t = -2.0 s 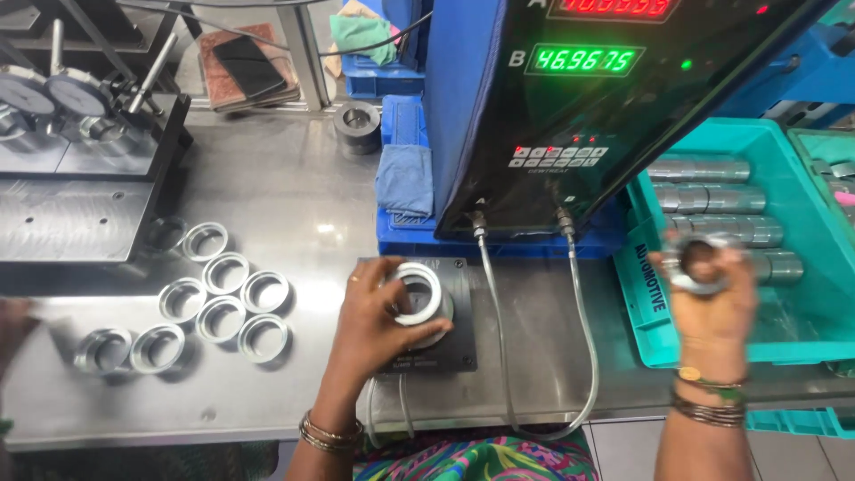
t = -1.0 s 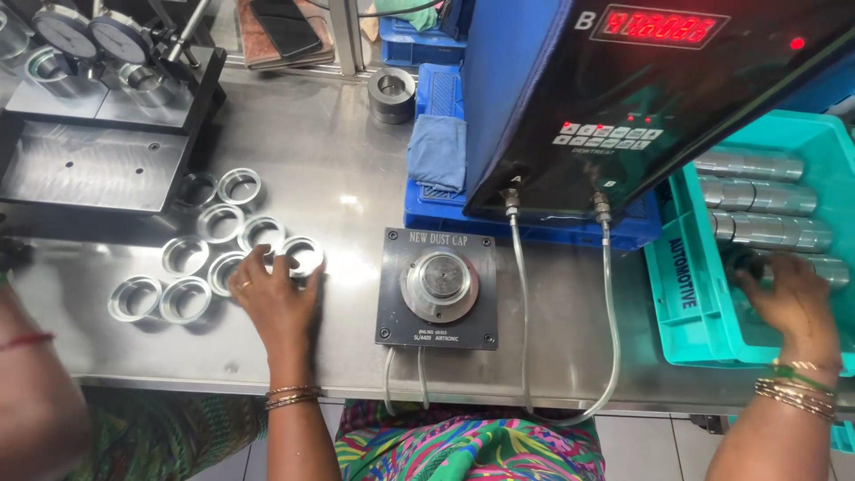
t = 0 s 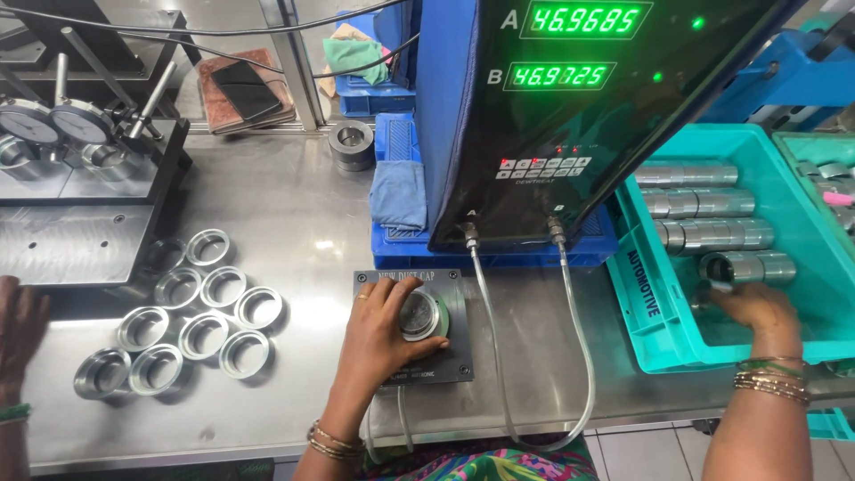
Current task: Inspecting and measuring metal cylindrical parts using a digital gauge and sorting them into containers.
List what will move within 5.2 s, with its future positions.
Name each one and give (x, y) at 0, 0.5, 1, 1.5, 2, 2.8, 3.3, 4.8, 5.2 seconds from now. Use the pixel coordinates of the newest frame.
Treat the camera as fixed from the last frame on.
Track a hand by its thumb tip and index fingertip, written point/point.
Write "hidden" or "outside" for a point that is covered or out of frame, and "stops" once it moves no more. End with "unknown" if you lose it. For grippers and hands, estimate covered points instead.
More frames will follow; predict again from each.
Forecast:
shiny metal ring cap: (259, 309) (259, 309) (211, 308) (213, 296) stops
shiny metal ring cap: (417, 315) (311, 316) (251, 325) (243, 329) stops
shiny metal ring cap: (716, 297) (725, 280) (398, 328) (423, 318) (417, 312) (360, 285) (258, 299) (261, 291) (261, 291)
shiny metal ring cap: (717, 269) (717, 269) (717, 269) (717, 269) (726, 273) (737, 299) (672, 282) (423, 311) (424, 317)
left hand: (447, 342)/(419, 277) (341, 308)/(303, 324) (288, 319)/(261, 323) (438, 320)/(408, 291) (406, 338)/(376, 285) (397, 306)/(360, 300) (294, 313)/(265, 318) (438, 360)/(412, 286) (440, 356)/(432, 289)
right hand: (706, 295)/(735, 301) (756, 264)/(742, 264) (387, 337)/(391, 300) (593, 236)/(612, 220) (701, 296)/(719, 271) (726, 303)/(749, 325) (686, 277)/(683, 268) (716, 297)/(729, 283) (738, 302)/(771, 303)

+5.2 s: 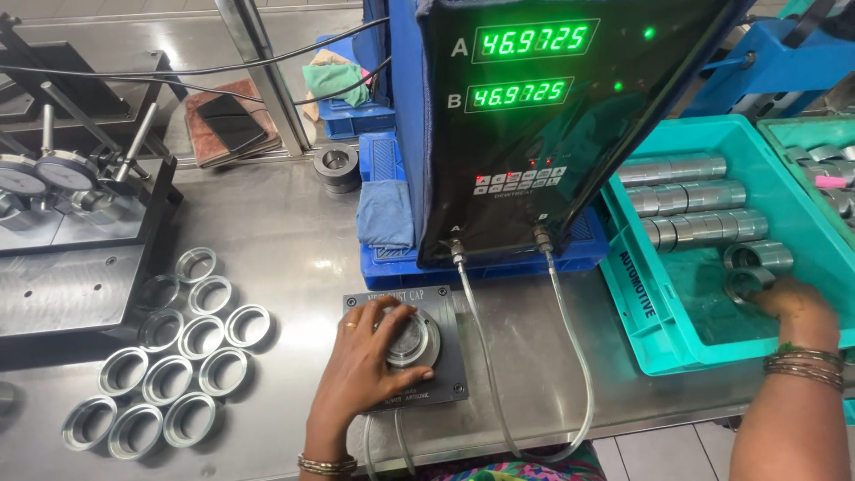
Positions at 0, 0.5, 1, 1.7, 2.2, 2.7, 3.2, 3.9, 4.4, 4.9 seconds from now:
shiny metal ring cap: (248, 326) (248, 326) (246, 319) (198, 328) stops
shiny metal ring cap: (407, 339) (327, 309) (270, 349) (224, 359) stops
shiny metal ring cap: (748, 285) (736, 291) (675, 277) (394, 329) (404, 329) (405, 329) (395, 331) (394, 327) (395, 333) (399, 339)
left hand: (433, 376)/(419, 308) (370, 320)/(343, 314) (308, 346)/(279, 326) (327, 329)/(292, 310) (431, 334)/(412, 299) (430, 333)/(406, 301) (426, 333)/(396, 296) (426, 333)/(397, 298) (415, 361)/(392, 300) (434, 376)/(421, 314)
right hand: (737, 292)/(771, 290) (723, 292)/(756, 292) (674, 272)/(695, 252) (419, 333)/(430, 286) (690, 260)/(699, 264) (681, 276)/(694, 274) (679, 279)/(688, 274) (679, 282)/(688, 275) (694, 274)/(707, 264) (681, 294)/(703, 279)

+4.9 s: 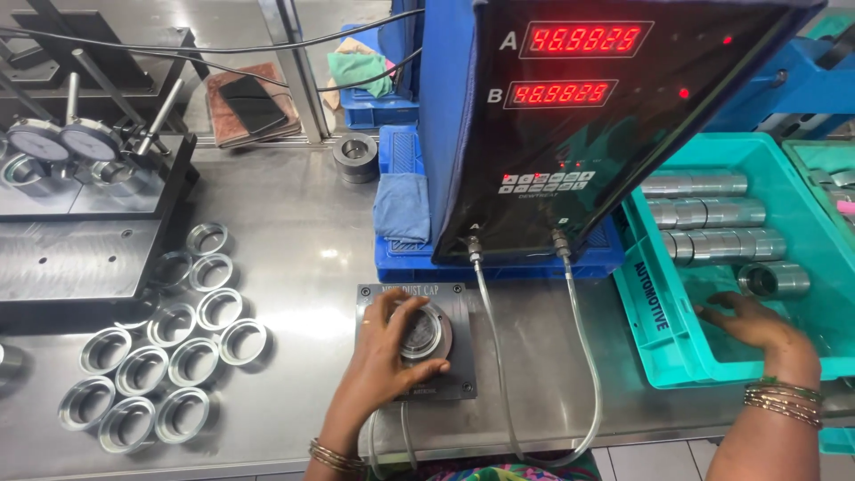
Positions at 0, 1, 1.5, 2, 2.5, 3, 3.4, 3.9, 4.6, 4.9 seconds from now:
shiny metal ring cap: (419, 331) (412, 322) (262, 297) (266, 289) stops
blue wiping cloth: (401, 206) (401, 206) (401, 206) (378, 178) (394, 298) (376, 317) (404, 368) (402, 290) (454, 347) (421, 374)
left hand: (449, 372)/(440, 308) (435, 353)/(417, 300) (312, 282)/(291, 250) (400, 217)/(392, 206) (397, 310)/(405, 281) (381, 355)/(386, 311) (426, 391)/(403, 355) (459, 295)/(427, 260) (486, 392)/(475, 337) (439, 407)/(432, 357)
right hand: (697, 309)/(720, 296) (733, 304)/(766, 280) (725, 302)/(752, 281) (729, 288)/(754, 275) (736, 280)/(753, 279) (735, 282)/(753, 280) (734, 282)/(747, 282) (733, 275)/(746, 274) (738, 281)/(755, 279) (739, 280)/(759, 277)

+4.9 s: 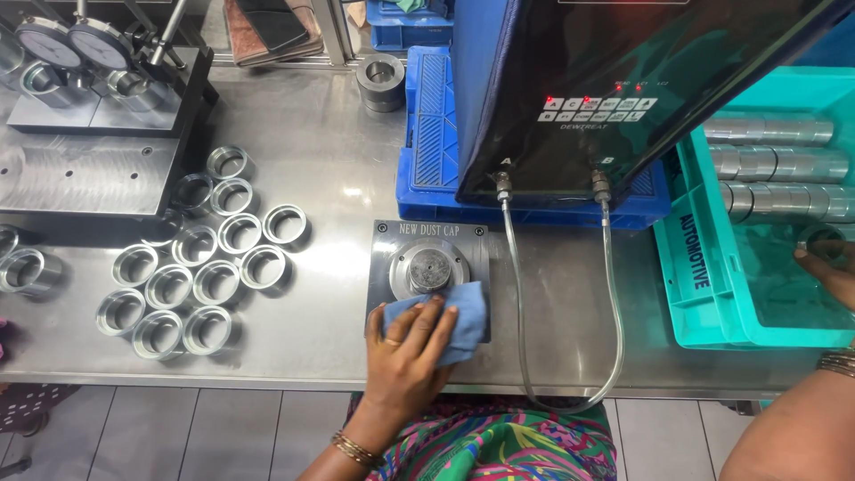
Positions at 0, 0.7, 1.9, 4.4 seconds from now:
shiny metal ring cap: (822, 242) (826, 243) (825, 244) (440, 276)
blue wiping cloth: (441, 322) (469, 245) (427, 141) (426, 145)
left hand: (456, 357)/(452, 307) (457, 252)/(458, 215) (452, 171)/(442, 136) (471, 305)/(436, 237)

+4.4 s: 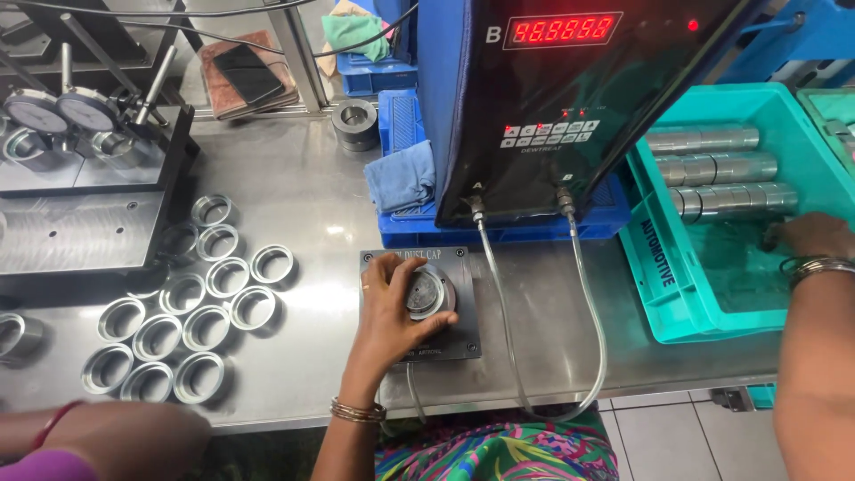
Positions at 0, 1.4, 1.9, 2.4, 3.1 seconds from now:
shiny metal ring cap: (425, 294) (302, 285) (295, 275) stops
shiny metal ring cap: hidden (424, 290) (429, 297) (426, 293) (325, 293)
shiny metal ring cap: (687, 203) hidden (692, 199) (778, 160) (417, 280)
left hand: (456, 319)/(418, 259) (343, 297)/(317, 296) (457, 316)/(426, 267) (449, 334)/(417, 261) (355, 292)/(319, 310)

